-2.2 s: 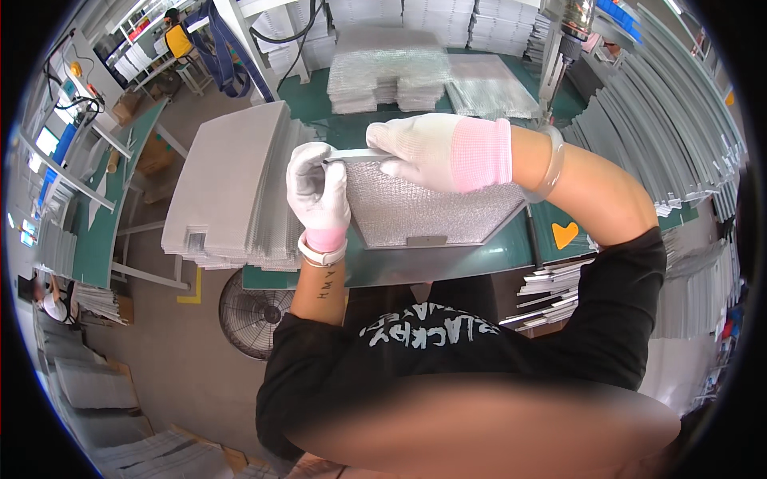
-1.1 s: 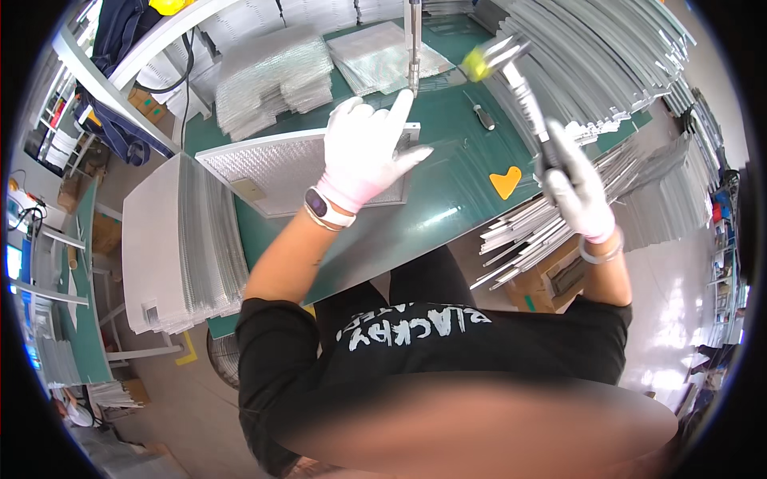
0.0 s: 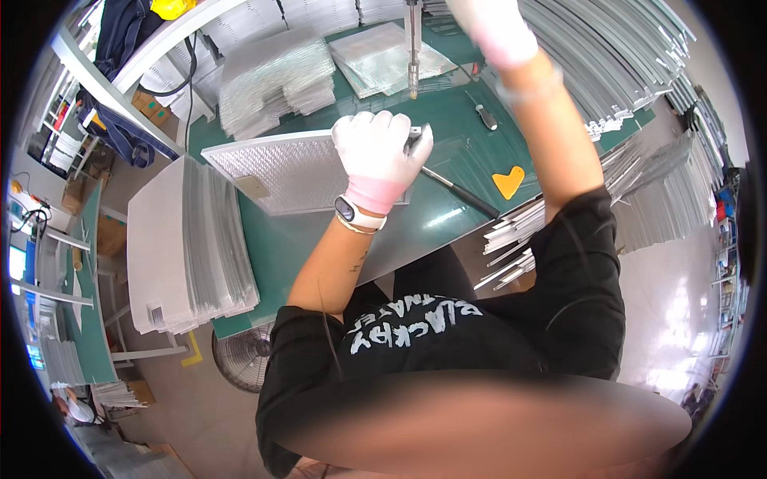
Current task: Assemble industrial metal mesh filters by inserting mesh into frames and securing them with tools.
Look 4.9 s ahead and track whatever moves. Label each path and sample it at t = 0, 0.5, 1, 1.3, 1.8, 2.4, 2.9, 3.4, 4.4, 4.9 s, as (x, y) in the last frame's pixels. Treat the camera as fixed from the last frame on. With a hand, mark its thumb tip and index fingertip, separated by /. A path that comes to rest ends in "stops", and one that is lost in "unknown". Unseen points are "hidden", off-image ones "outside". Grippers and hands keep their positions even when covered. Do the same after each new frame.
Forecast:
framed metal mesh filter: (309, 171) (313, 160) (311, 161) (309, 162) (309, 161) (311, 158) (312, 159) (313, 169) (390, 266) (396, 274)
orange power screwdriver with screw feeder: (415, 18) (376, 23) (446, 25) (459, 25) (398, 27) (374, 36) (409, 52) (419, 38) (353, 131) (340, 155)
left hand: (423, 130)/(405, 141) (426, 120)/(420, 120) (433, 122)/(411, 131) (433, 127)/(413, 134) (425, 126)/(423, 117) (433, 129)/(428, 122) (428, 131)/(413, 117) (433, 149)/(430, 131) (377, 238)/(369, 235) (393, 264)/(384, 248)
right hand: outside outside outside outside outside outside outside outside (416, 81)/(406, 24) (379, 88)/(370, 78)

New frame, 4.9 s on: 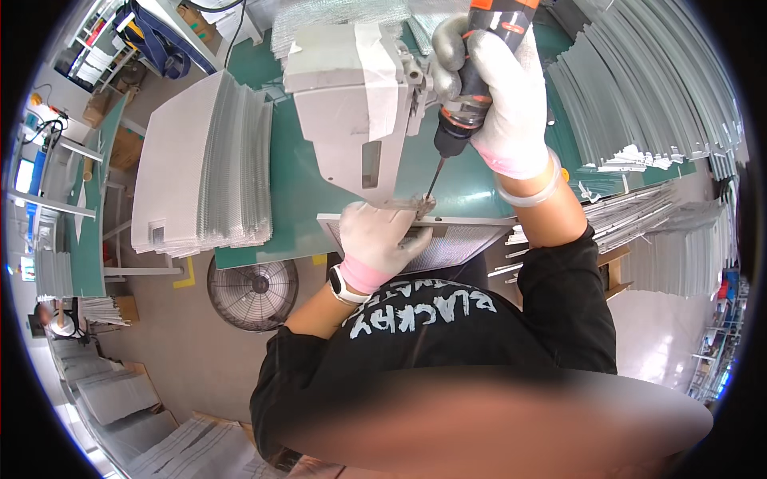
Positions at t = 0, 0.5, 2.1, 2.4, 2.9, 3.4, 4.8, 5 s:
framed metal mesh filter: (425, 242) (440, 248) (377, 178) (371, 180) (358, 168) (338, 156) hidden hidden
black-handled mallet: (496, 164) (496, 164) (496, 164) (495, 162) (506, 156) (525, 168) (488, 160) (488, 160)
orange power screwdriver with screw feeder: (425, 96) (449, 123) (572, 42) stops
left hand: (424, 231)/(420, 212) (429, 238)/(433, 216) (330, 124)/(332, 105) (333, 254)/(356, 232) (422, 161)/(427, 144) (463, 155)/(444, 93) (198, 203)/(166, 198) (180, 199)/(160, 199)
right hand: (485, 38)/(469, 26) (476, 119)/(450, 53) unknown

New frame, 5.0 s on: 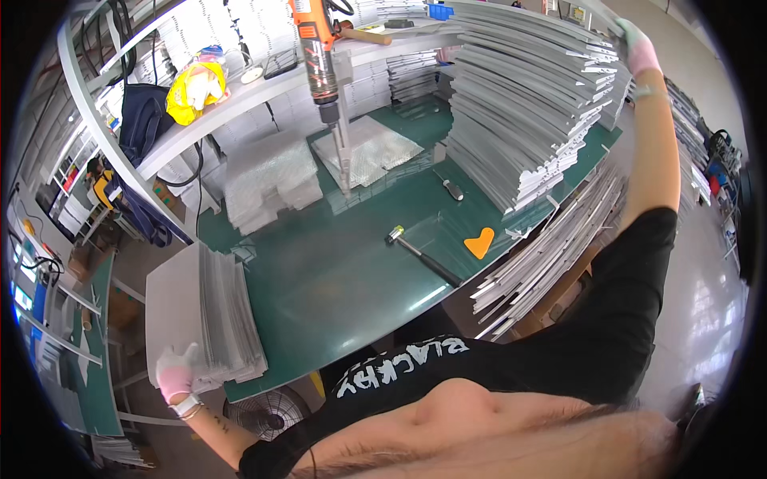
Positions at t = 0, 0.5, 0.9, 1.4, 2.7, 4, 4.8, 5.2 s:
notched flat mesh sheet: (174, 305) (162, 255) (325, 302) (314, 282) (330, 286) hidden hidden hidden
notched shiny mesh sheet: hidden hidden hidden (257, 177) (267, 172) (326, 285) (336, 283) (336, 283)
left hand: (187, 345)/(169, 347) (181, 393)/(146, 342) (374, 353)/(348, 342) (333, 301)/(316, 286) (326, 332)/(310, 313) (315, 324)/(284, 313) (313, 324)/(286, 317) (324, 321)/(302, 300)
right hand: (614, 15)/(607, 22) (563, 16)/(563, 7) (568, 17)/(571, 9) (342, 218)/(339, 201) (326, 136)/(323, 124) (374, 291)/(367, 267) (367, 258)/(370, 244) (371, 154)/(393, 140)

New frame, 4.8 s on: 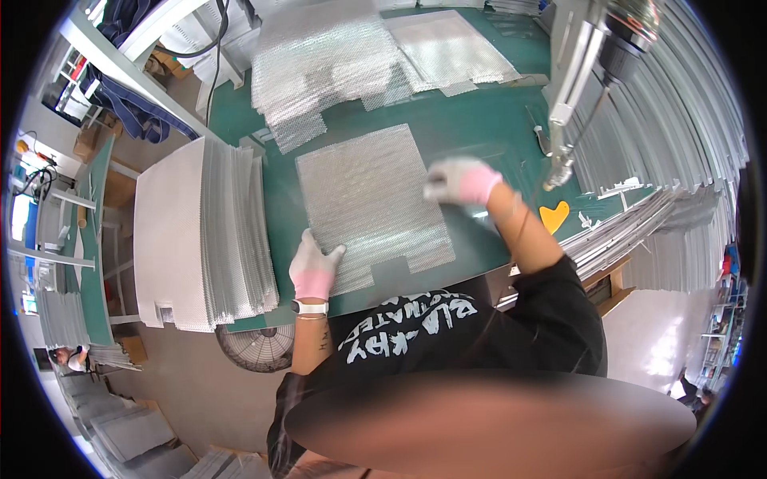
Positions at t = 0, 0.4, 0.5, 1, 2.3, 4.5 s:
notched thin mesh sheet: (449, 48) (449, 45) (444, 39) (317, 185) (397, 210) (389, 217)
left hand: (340, 249)/(307, 232) (354, 246)/(332, 215) (357, 248)/(337, 218) (342, 268)/(330, 243) (357, 251)/(331, 222) (311, 243)/(306, 215)
right hand: (427, 186)/(433, 166) (462, 58)/(491, 51) (473, 50)/(506, 39) (444, 260)/(471, 203) (442, 227)/(445, 204) (563, 314)/(577, 303)

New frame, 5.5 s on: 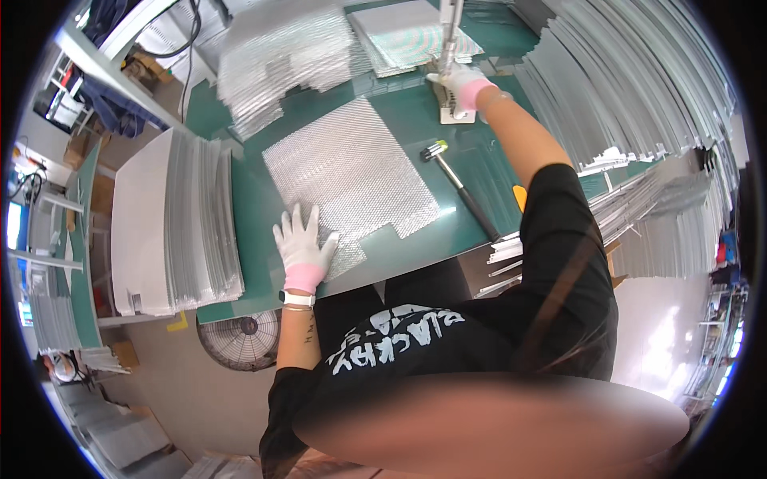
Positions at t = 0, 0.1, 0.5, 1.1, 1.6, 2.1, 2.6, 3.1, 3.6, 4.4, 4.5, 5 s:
notched thin mesh sheet: (350, 180) (350, 180) (350, 180) (350, 180) (350, 180) (350, 180) (350, 180) (350, 180) (350, 180) (365, 237) (368, 237) (378, 196)
gray plastic latch: hidden hidden (442, 133) (392, 296) (392, 288) (390, 294) (389, 286) (383, 286) (377, 284) (412, 293) (409, 291) (388, 254)
left hand: (334, 236)/(313, 206) (334, 242)/(314, 211) (344, 271)/(317, 235) (362, 297)/(375, 295) (360, 291)/(369, 287) (357, 293)/(371, 289) (364, 295)/(377, 294) (366, 293)/(378, 289) (368, 325)/(375, 320) (408, 277)/(408, 242) (406, 274)/(405, 239) (390, 269)/(399, 224)
right hand: (463, 112)/(435, 82) (459, 110)/(445, 84) (451, 153)/(449, 148) (394, 297)/(390, 297) (396, 283)/(393, 284) (392, 294)/(390, 295) (389, 286)/(388, 292) (402, 273)/(401, 282) (384, 293)/(374, 300) (418, 275)/(410, 277) (415, 271)/(407, 273) (489, 287)/(484, 279)

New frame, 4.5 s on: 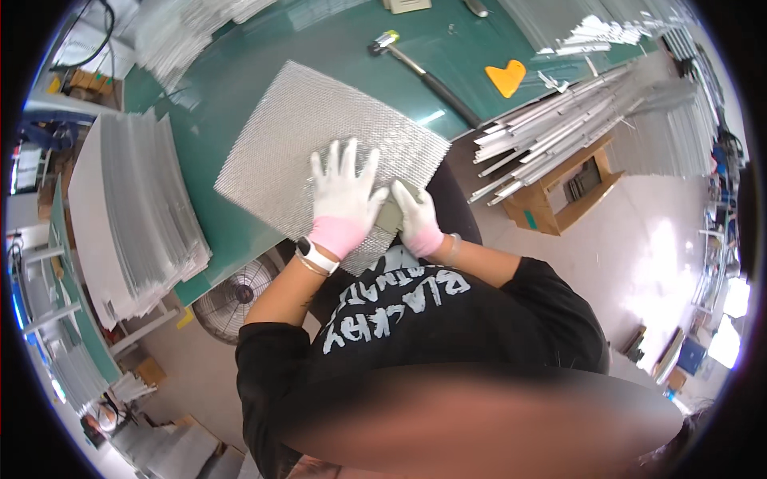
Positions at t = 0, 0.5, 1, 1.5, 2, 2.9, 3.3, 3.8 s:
notched thin mesh sheet: (330, 156) (332, 108) (313, 100) (313, 100) (313, 100) (313, 100) (276, 94) (281, 93)
gray plastic latch: (393, 210) (360, 172) (343, 146) (343, 146) (343, 146) (343, 146) (292, 136) (296, 132)
aluminum frame strip: hidden (525, 166) (508, 205) (427, 230) (460, 299) (452, 231) (438, 228) (438, 226)
left hand: (382, 187)/(372, 147) (363, 187)/(360, 133) (367, 177)/(363, 112) (177, 332)/(223, 319) (287, 266)/(314, 272) (363, 143)/(386, 132) (351, 105)/(361, 102) (359, 106)/(369, 104)
right hand: (392, 183)/(383, 187) (482, 192)/(475, 184) (455, 233)/(446, 227) (526, 161)/(499, 161) (626, 47)/(607, 56) (419, 145)/(417, 108) (392, 142)/(380, 109) (387, 141)/(377, 108)

